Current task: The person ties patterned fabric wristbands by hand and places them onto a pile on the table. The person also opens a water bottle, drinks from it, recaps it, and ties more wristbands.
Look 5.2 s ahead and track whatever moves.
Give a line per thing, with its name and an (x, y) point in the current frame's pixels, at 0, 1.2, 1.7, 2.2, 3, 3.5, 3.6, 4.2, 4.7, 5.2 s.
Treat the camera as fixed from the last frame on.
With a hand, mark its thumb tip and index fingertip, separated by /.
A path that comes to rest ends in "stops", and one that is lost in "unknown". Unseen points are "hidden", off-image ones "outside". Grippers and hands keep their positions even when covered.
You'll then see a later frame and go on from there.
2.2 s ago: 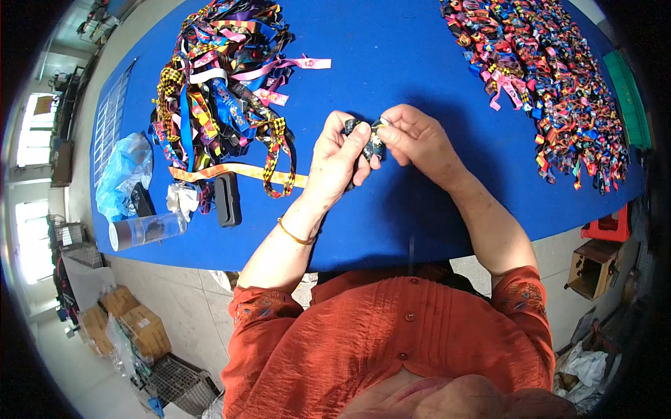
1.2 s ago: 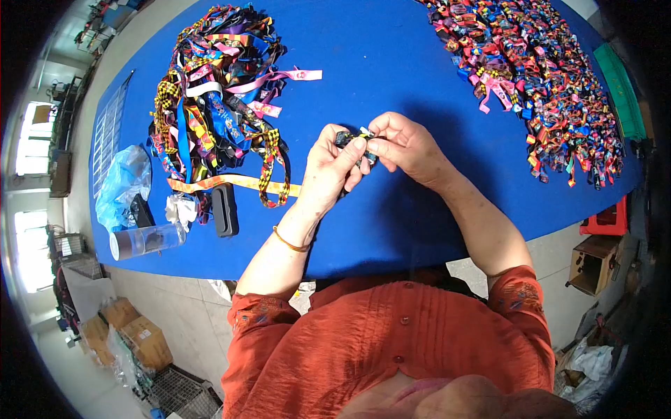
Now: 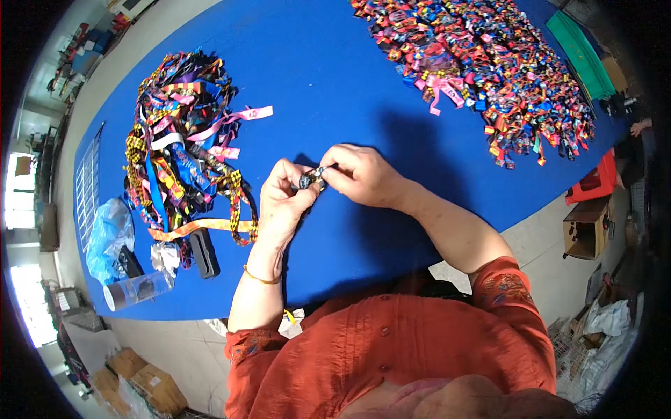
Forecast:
black patterned fabric wristband: (312, 178) (309, 177) (318, 182) (322, 185) (328, 191) (324, 186) (324, 186) (320, 164) (311, 166) (314, 173)
left hand: (317, 187)/(303, 185) (315, 180)/(298, 184) (314, 186)/(304, 188) (323, 186)/(309, 193) (318, 191)/(314, 197) (314, 190)/(307, 193) (315, 190)/(308, 195) (315, 179)/(308, 174) (270, 162)/(312, 153) (315, 185)/(313, 159)
right hand: (329, 171)/(329, 168) (325, 171)/(331, 185) (327, 166)/(333, 192) (330, 176)/(325, 185) (329, 187)/(332, 196) (328, 176)/(328, 189) (328, 175)/(329, 186) (341, 141)/(342, 139) (335, 154)/(336, 148) (336, 156)/(337, 150)

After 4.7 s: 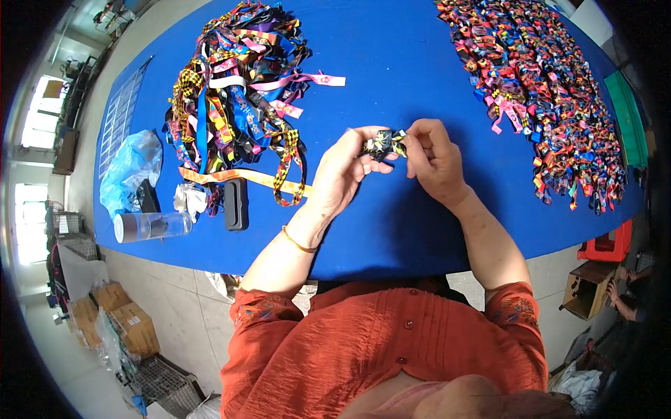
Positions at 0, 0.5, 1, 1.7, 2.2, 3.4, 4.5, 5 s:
black patterned fabric wristband: (384, 145) (383, 153) (386, 153) stops
left hand: (349, 127)/(387, 132) (381, 163)/(386, 139) (375, 145)/(388, 144) (390, 158)/(389, 156) (392, 164)/(386, 158) (385, 151)/(387, 158) (377, 144)/(381, 161) (384, 152)/(385, 163)
right hand: (408, 140)/(411, 135) (408, 142)/(411, 137) (403, 145)/(402, 141) (399, 148)/(398, 146) (405, 149)/(404, 140) (401, 149)/(400, 148) (399, 150)/(396, 145) (405, 145)/(402, 142)

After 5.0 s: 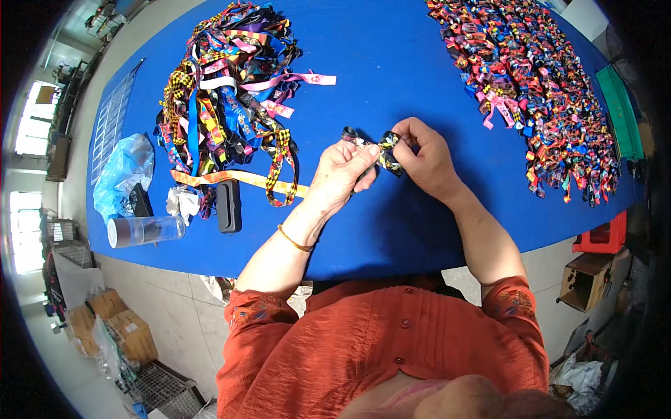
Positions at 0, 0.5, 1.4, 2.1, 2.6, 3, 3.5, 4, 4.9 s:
black patterned fabric wristband: (382, 151) (381, 148) (383, 143) (383, 136) (380, 146) (385, 156) (389, 156) (374, 143) (381, 147)
left hand: (376, 149)/(377, 160) (377, 150)/(374, 159) (375, 144)/(374, 146) (371, 150)/(374, 133) (366, 146)/(369, 150) (375, 152)/(372, 158) (372, 155)/(369, 155) (370, 144)/(368, 132) (369, 148)/(377, 145)
right hand: (397, 142)/(394, 138) (398, 149)/(393, 133) (388, 153)/(389, 146) (393, 138)/(393, 134) (408, 128)/(404, 122) (391, 146)/(393, 145) (393, 137)/(394, 142) (393, 138)/(392, 138) (392, 146)/(393, 145)

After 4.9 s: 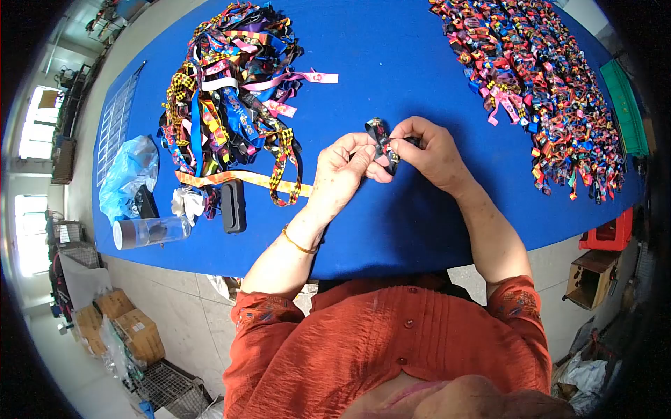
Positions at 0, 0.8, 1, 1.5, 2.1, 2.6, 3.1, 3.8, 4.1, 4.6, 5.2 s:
black patterned fabric wristband: (384, 146) (385, 145) (386, 147) (378, 144) (374, 152) (376, 141) (377, 139) (381, 144) (381, 146) (378, 167) (386, 148)
left hand: (372, 147)/(380, 143) (377, 152)/(381, 154) (377, 153)/(383, 154) (370, 141)/(368, 147) (375, 149)/(376, 144) (371, 144)/(372, 140) (362, 136)/(372, 137) (376, 149)/(374, 147) (365, 139)/(370, 144) (370, 142)/(371, 151) (373, 143)/(375, 144)
right hand: (395, 145)/(396, 143) (390, 152)/(391, 146) (391, 150)/(392, 145) (398, 143)/(392, 135) (394, 141)/(395, 140) (385, 158)/(389, 150) (390, 145)/(391, 146) (397, 142)/(396, 140) (400, 145)/(399, 142) (393, 177)/(392, 172) (396, 142)/(392, 143)

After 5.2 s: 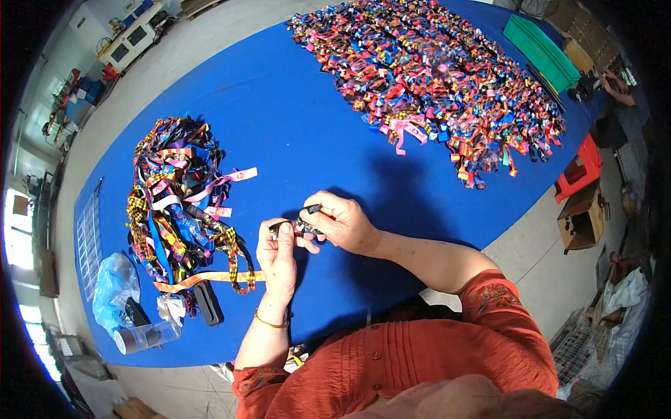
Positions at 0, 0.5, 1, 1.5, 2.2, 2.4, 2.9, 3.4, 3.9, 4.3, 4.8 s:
black patterned fabric wristband: (301, 224) (300, 230) (297, 217) (305, 210) (312, 214) (312, 213) (313, 211) (310, 212) (310, 212) (309, 212) (311, 196)
left hand: (287, 225)/(291, 224) (286, 222)/(295, 224) (298, 225)/(300, 217) (304, 218)/(302, 212) (314, 214)/(313, 213) (313, 215)/(311, 212) (315, 215)/(315, 212) (314, 214)/(313, 212) (311, 214)/(313, 211) (313, 212)/(314, 211) (317, 195)/(320, 194)
right hand: (307, 216)/(305, 217) (308, 229)/(304, 227) (306, 216)/(308, 218) (322, 213)/(322, 214) (327, 208)/(328, 212) (330, 207)/(329, 211) (327, 206)/(328, 210) (325, 207)/(326, 210) (325, 207)/(326, 211) (322, 207)/(325, 211) (329, 182)/(324, 189)

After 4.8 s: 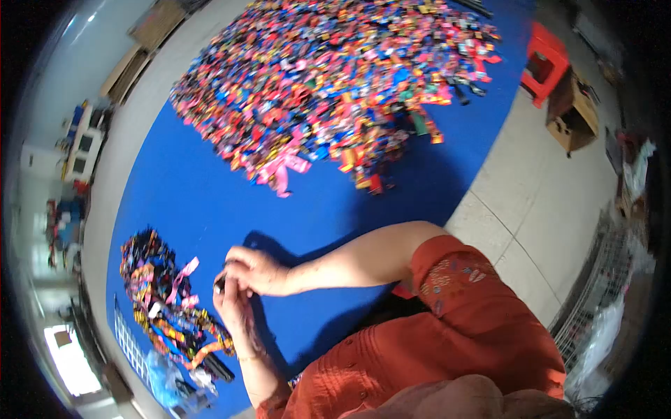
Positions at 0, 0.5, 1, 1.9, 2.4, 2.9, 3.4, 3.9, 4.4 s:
black patterned fabric wristband: (222, 281) (221, 269) (223, 268) (232, 245) (232, 261) (236, 264) (236, 266) (240, 267) (242, 238)
left hand: (230, 275)/(233, 271) (224, 275)/(231, 272) (222, 275)/(227, 273) (234, 273)/(238, 265) (237, 273)/(239, 265) (242, 271)/(241, 267) (240, 272)/(240, 270) (246, 271)/(246, 269) (247, 271)/(247, 267)
right hand: (227, 266)/(228, 271) (223, 261)/(225, 264) (228, 260)/(233, 263) (236, 239)/(245, 243) (235, 257)/(243, 261) (244, 263)/(250, 263) (243, 268)/(256, 259) (246, 269)/(243, 257) (244, 232)/(245, 230)

